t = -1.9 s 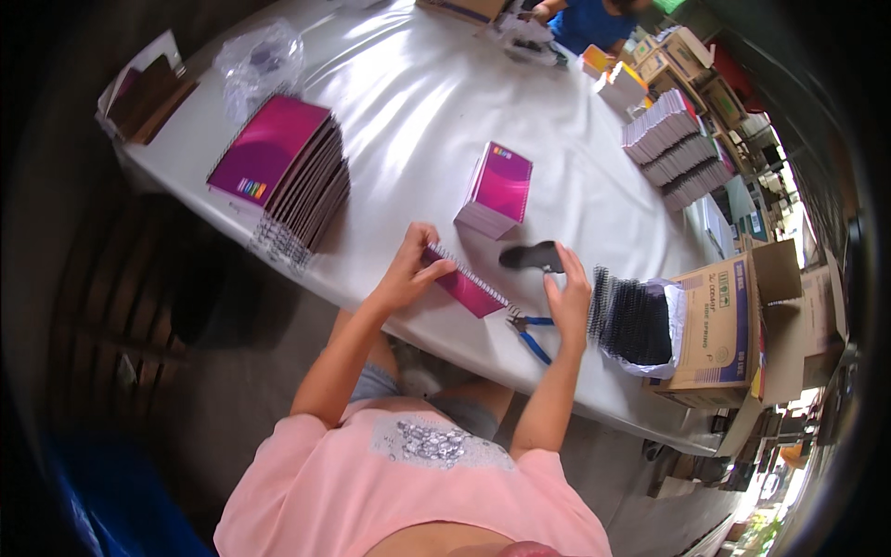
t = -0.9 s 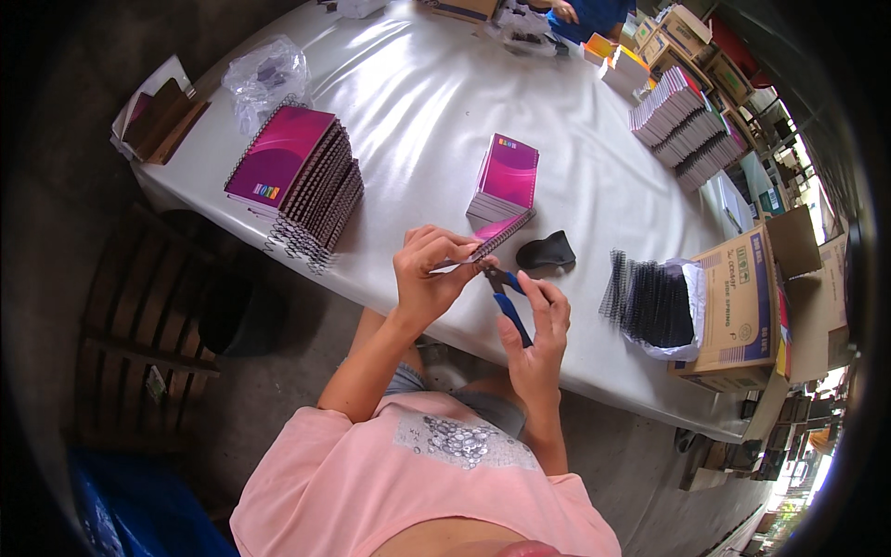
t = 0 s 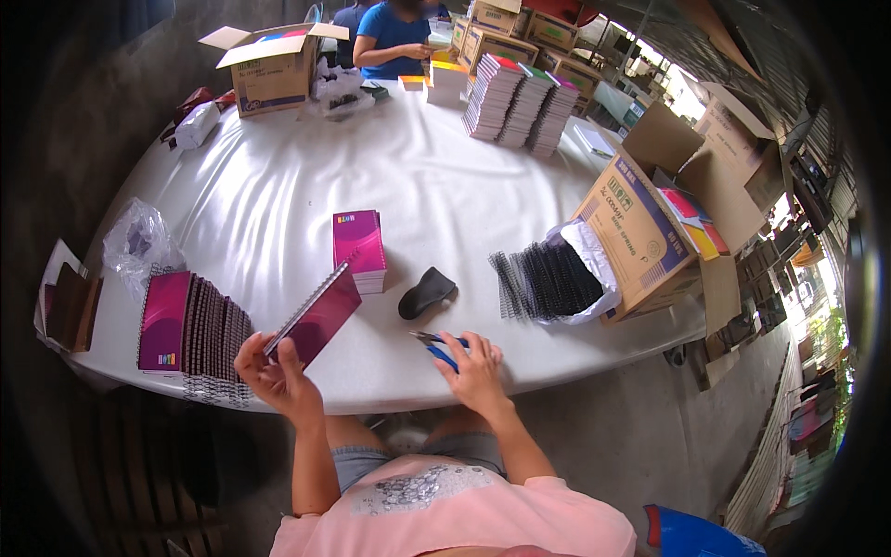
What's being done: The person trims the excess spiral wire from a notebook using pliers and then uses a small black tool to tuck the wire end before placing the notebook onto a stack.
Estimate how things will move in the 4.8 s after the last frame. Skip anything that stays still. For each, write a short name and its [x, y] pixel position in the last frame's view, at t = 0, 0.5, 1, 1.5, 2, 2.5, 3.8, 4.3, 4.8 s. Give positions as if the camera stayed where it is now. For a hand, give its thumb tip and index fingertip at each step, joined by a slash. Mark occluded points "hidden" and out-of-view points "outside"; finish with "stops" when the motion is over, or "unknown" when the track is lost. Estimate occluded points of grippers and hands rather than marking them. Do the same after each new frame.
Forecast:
magenta notebook: [317, 316] [294, 343] [183, 230] [158, 323] stops
magenta notebook: [358, 240] [358, 240] [358, 240] [358, 240] [358, 240] [358, 240] [369, 338] stops
black spiral coil: hidden hidden hidden hidden hidden hidden [504, 273] [441, 326] [426, 336]
left hand: [282, 341]/[267, 338] [242, 415]/[211, 392] [138, 373]/[126, 355] [150, 360]/[143, 337] [149, 363]/[141, 340] [127, 390]/[116, 372] [400, 343]/[373, 331] stops
right hand: [438, 364]/[444, 335] [334, 293]/[334, 269] [140, 207]/[117, 190] [183, 250]/[180, 239] [198, 280]/[197, 251] [244, 285]/[241, 231] [511, 273]/[510, 258] [422, 323]/[413, 314] [421, 342]/[410, 331]

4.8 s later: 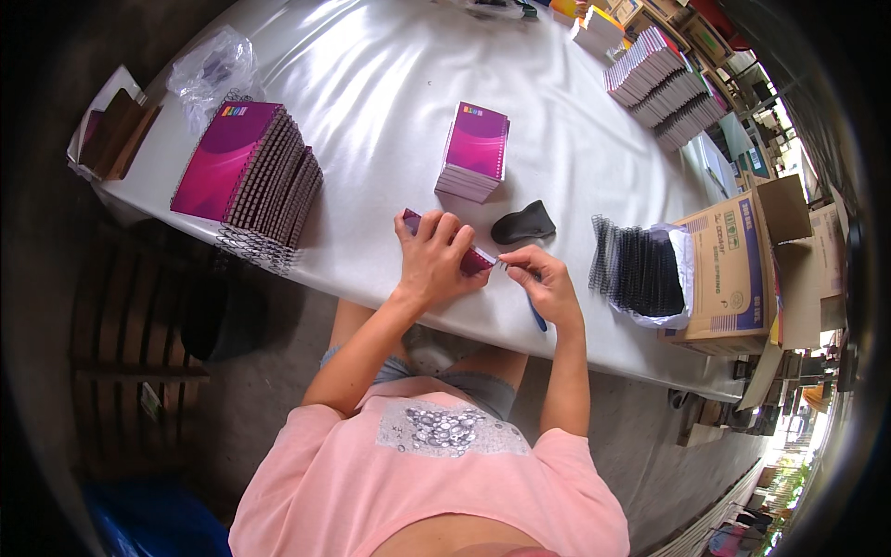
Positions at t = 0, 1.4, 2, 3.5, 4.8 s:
black rubber tool: [523, 224] [498, 230] [481, 234] [508, 199] [543, 226]
blue-handled pliers: [536, 309] [536, 309] [536, 309] [536, 309] [462, 282]
magenta notebook: [457, 246] [448, 249] [447, 246] [450, 254] [459, 220]
black spiral coil: [518, 270] [492, 271] [485, 272] [456, 246] [466, 220]
left hand: [481, 267]/[465, 243] [467, 266]/[444, 240] [461, 262]/[439, 237] [420, 225]/[406, 213] [438, 245]/[404, 201]
right hand: [509, 273]/[504, 258] [501, 240]/[494, 221] [502, 249]/[487, 227] [536, 218]/[531, 201] [453, 295]/[460, 260]

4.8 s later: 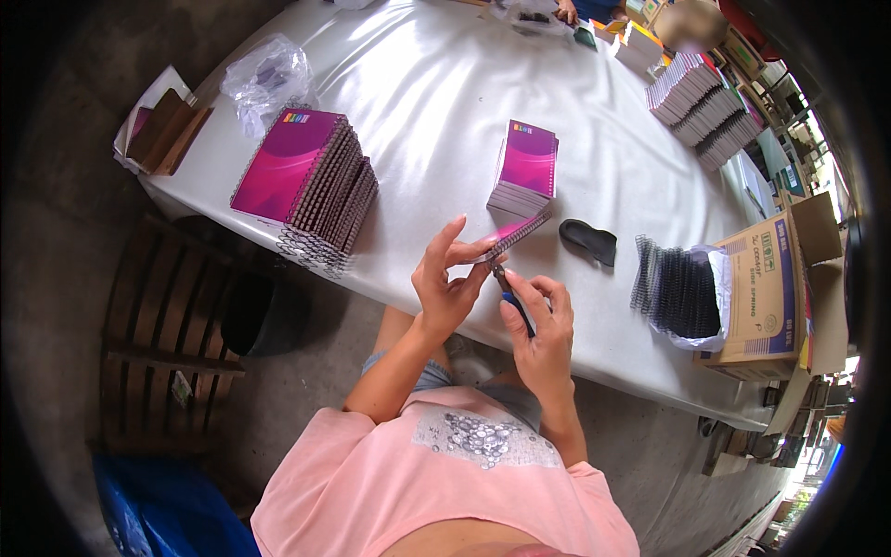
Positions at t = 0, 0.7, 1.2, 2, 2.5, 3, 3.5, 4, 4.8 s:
blue-handled pliers: [512, 295] [553, 298] [579, 322] stops
magenta notebook: [512, 235] [505, 243] [464, 205] [285, 165] stops
magenta notebook: [529, 157] [529, 157] [529, 157] [529, 157] [529, 157] [536, 161] [511, 257] stops
black spiral coil: [518, 235] [507, 224] [455, 156] [262, 155] hidden hidden hidden hidden hidden
black spiral coil: hidden hidden hidden hidden hidden hidden hidden [639, 273] [560, 284]
left hand: [489, 259]/[460, 214] [472, 234]/[435, 198] [342, 277]/[301, 254] [229, 202]/[244, 173] [213, 220]/[218, 179] [197, 249]/[160, 249] [531, 282]/[527, 240] [534, 280]/[519, 256] [532, 283]/[518, 258]
right hand: [502, 307]/[510, 274] [547, 308]/[557, 284] [501, 192]/[514, 154] [304, 117]/[307, 116] [443, 116]/[482, 87] [538, 169]/[552, 182] [529, 270]/[536, 248] [657, 265]/[657, 254] [558, 278]/[550, 267]

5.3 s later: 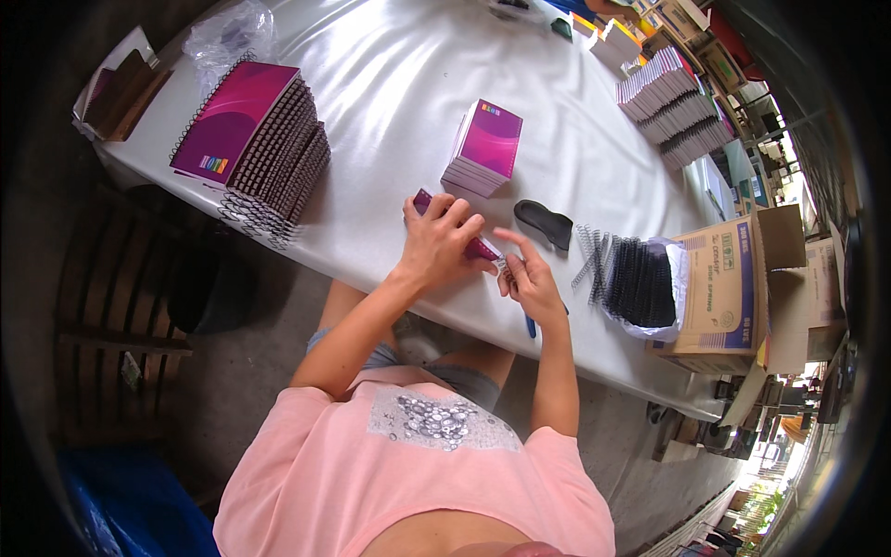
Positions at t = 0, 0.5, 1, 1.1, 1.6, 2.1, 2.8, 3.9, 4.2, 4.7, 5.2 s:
black rubber tool: [543, 223] [532, 218] [525, 250] [522, 264] [513, 246] [543, 227] [533, 233] [512, 235] [487, 244] [456, 207] [501, 222]
blue-handled pliers: [532, 319] [532, 319] [532, 319] [532, 319] [532, 319] [532, 319] [532, 319] [532, 319] [532, 319] [531, 303] [531, 294]
magenta notebook: [462, 233] [466, 242] [465, 247] [464, 247] [464, 247] [467, 244] [461, 240] [462, 251] [461, 246] [460, 251] [449, 229]
black spiral coil: [505, 272] [506, 269] [510, 277] [508, 279] [505, 276] [505, 274] [487, 247] [490, 271] [487, 258] [472, 247] [463, 218]
left hand: [491, 265]/[475, 229] [487, 263]/[466, 230] [488, 265]/[459, 235] [488, 266]/[459, 236] [483, 265]/[460, 235] [484, 267]/[465, 234] [484, 255]/[462, 230] [474, 272]/[456, 239] [471, 256]/[438, 199] [468, 261]/[428, 195] [442, 225]/[407, 173]
right hand: [501, 264]/[495, 247] [534, 232]/[530, 214] [522, 255]/[513, 242] [522, 263]/[507, 254] [515, 251]/[505, 246] [537, 234]/[530, 219] [486, 252]/[491, 244] [512, 240]/[496, 220] [491, 240]/[473, 222] [473, 222]/[453, 202] [528, 307]/[548, 287]

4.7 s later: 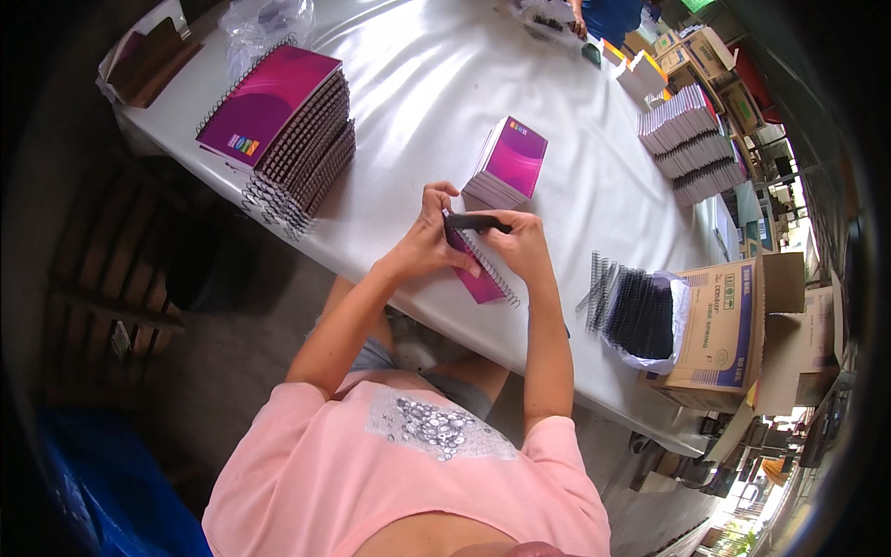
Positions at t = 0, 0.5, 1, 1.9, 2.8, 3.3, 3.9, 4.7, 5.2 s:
black rubber tool: [475, 221] [519, 242] stops
blue-handled pliers: [535, 317] [536, 315] [496, 288] [529, 307] [539, 315] [546, 321] stops
magenta notebook: [472, 265] [467, 243] [469, 224] [466, 225] [250, 67] [279, 104] [273, 104] [263, 99] [263, 99]
magenta notebook: [517, 156] [517, 156] [517, 156] [517, 156] [517, 156] [517, 156] [517, 156] [494, 191] [468, 248]
black spiral coil: [484, 262] [481, 233] [484, 223] [476, 200] [362, 147] [308, 127] [302, 133] hidden hidden
left hand: [478, 276]/[447, 205] [459, 237]/[431, 181] [461, 242]/[431, 179] [394, 204]/[386, 167] [204, 147]/[214, 115] [217, 129]/[223, 103] [195, 130]/[227, 96] [500, 274]/[501, 225] [495, 275]/[477, 241]
right hand: [489, 237]/[471, 216] [530, 327]/[552, 309] [474, 301]/[500, 263] [520, 304]/[542, 279] [196, 101]/[155, 102] [320, 50]/[318, 46] [348, 40]/[315, 57] [507, 223]/[519, 210] [584, 280]/[610, 268]

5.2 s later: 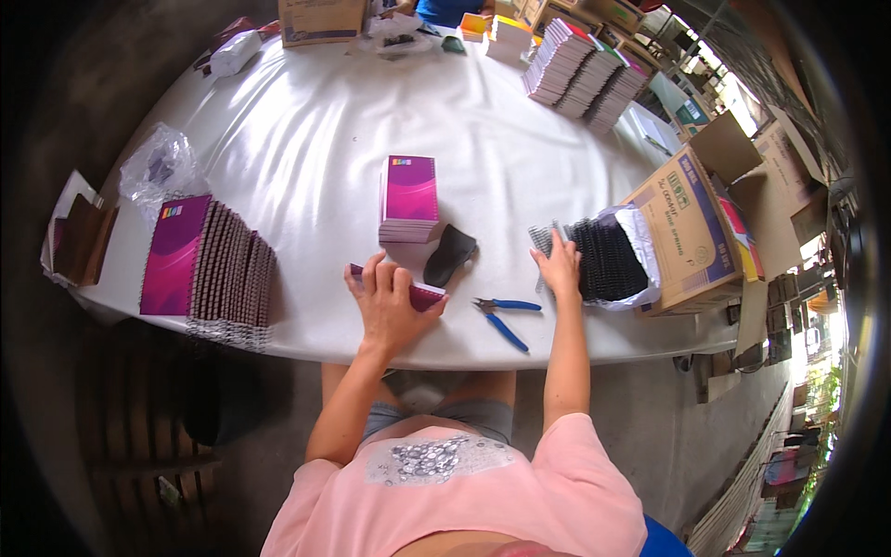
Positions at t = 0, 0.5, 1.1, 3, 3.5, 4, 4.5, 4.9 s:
black rubber tool: [450, 255] [450, 255] [450, 255] [449, 306] [420, 267] [397, 264] [464, 259] [464, 259]
blue-handled pliers: [503, 316] [503, 316] [503, 316] [503, 316] [503, 316] [503, 316] [503, 316] [467, 327]
magenta notebook: [404, 288] [394, 296] [392, 299] [389, 304] [399, 303] [398, 302] [390, 298] [378, 280]
black spiral coil: hidden hidden [453, 302] [482, 317] [439, 301] [422, 291] [416, 280] [398, 273]
left hand: [442, 298]/[409, 278] [433, 303]/[406, 284] [434, 302]/[409, 290] [436, 312]/[403, 291] [423, 308]/[381, 270] [424, 304]/[362, 261] [395, 282]/[366, 264] [396, 286]/[345, 253]
right hand: [536, 254]/[555, 229] [562, 229]/[558, 195] [454, 299]/[443, 291] [459, 275]/[443, 267] [436, 274]/[417, 261] [412, 274]/[389, 263] [502, 283]/[512, 248] [462, 338]/[466, 301]

